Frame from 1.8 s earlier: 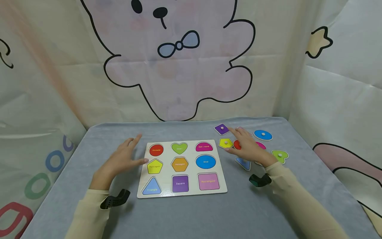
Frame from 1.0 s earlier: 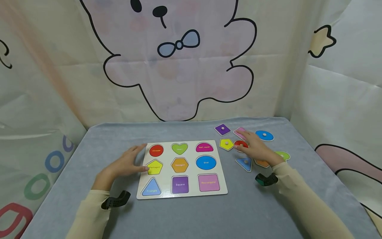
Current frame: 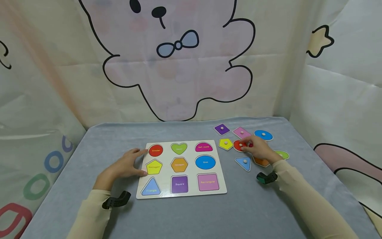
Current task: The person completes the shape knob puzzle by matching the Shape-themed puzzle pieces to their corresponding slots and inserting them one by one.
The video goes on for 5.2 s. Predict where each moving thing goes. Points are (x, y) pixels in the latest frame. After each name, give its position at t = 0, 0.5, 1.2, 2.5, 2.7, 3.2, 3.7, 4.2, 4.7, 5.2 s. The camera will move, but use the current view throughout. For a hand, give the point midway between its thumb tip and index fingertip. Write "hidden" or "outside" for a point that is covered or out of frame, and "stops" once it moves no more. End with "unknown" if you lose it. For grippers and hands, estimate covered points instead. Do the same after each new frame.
red circle puzzle piece: (241, 145) (241, 146) (238, 142) (215, 138) (211, 138) (199, 141) (193, 141) (188, 142) (182, 144) (177, 146)
right hand: (243, 146) (244, 146) (242, 141) (218, 138) (214, 139) (202, 142) (196, 142) (191, 143) (184, 144) (178, 146)

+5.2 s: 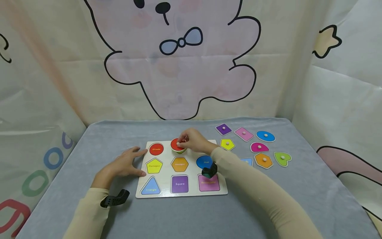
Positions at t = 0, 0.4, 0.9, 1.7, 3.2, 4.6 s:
red circle puzzle piece: (178, 145) (171, 146) (161, 147) (156, 149) stops
right hand: (179, 145) (173, 147) (163, 148) (157, 149) (183, 138) (220, 132)

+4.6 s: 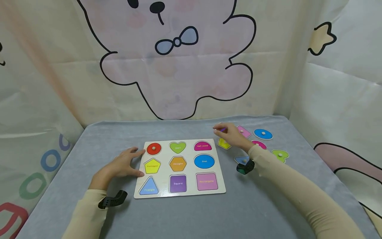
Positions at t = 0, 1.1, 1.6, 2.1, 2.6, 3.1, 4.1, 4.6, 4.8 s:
right hand: (217, 131) (230, 131) (241, 133) (254, 139) (268, 146) (278, 153) (281, 155) stops

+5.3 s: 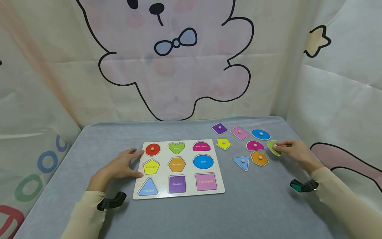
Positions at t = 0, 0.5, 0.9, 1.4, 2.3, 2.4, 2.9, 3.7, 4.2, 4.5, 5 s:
green heart puzzle piece: (275, 147) (266, 145) (259, 141) (247, 141) (222, 138) (220, 137) (206, 136) (189, 139) (181, 141) (178, 145) (176, 147)
right hand: (277, 147) (268, 144) (261, 141) (248, 141) (223, 139) (221, 138) (207, 137) (189, 140) (181, 142) (179, 146) (178, 148)

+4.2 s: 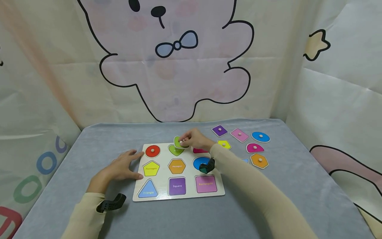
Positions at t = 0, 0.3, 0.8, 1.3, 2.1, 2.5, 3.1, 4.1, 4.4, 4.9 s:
green heart puzzle piece: (181, 143) (178, 146) stops
right hand: (181, 144) (178, 148) (178, 149) (178, 150) (178, 150) (177, 149) (184, 144) (204, 141) (211, 140) (218, 139)

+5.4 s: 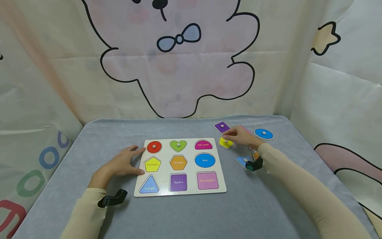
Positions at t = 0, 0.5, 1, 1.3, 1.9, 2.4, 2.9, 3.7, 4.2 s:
right hand: (226, 137) (228, 139) (233, 138) (239, 137) (252, 138) (258, 144) (259, 144) (261, 144) (257, 142)

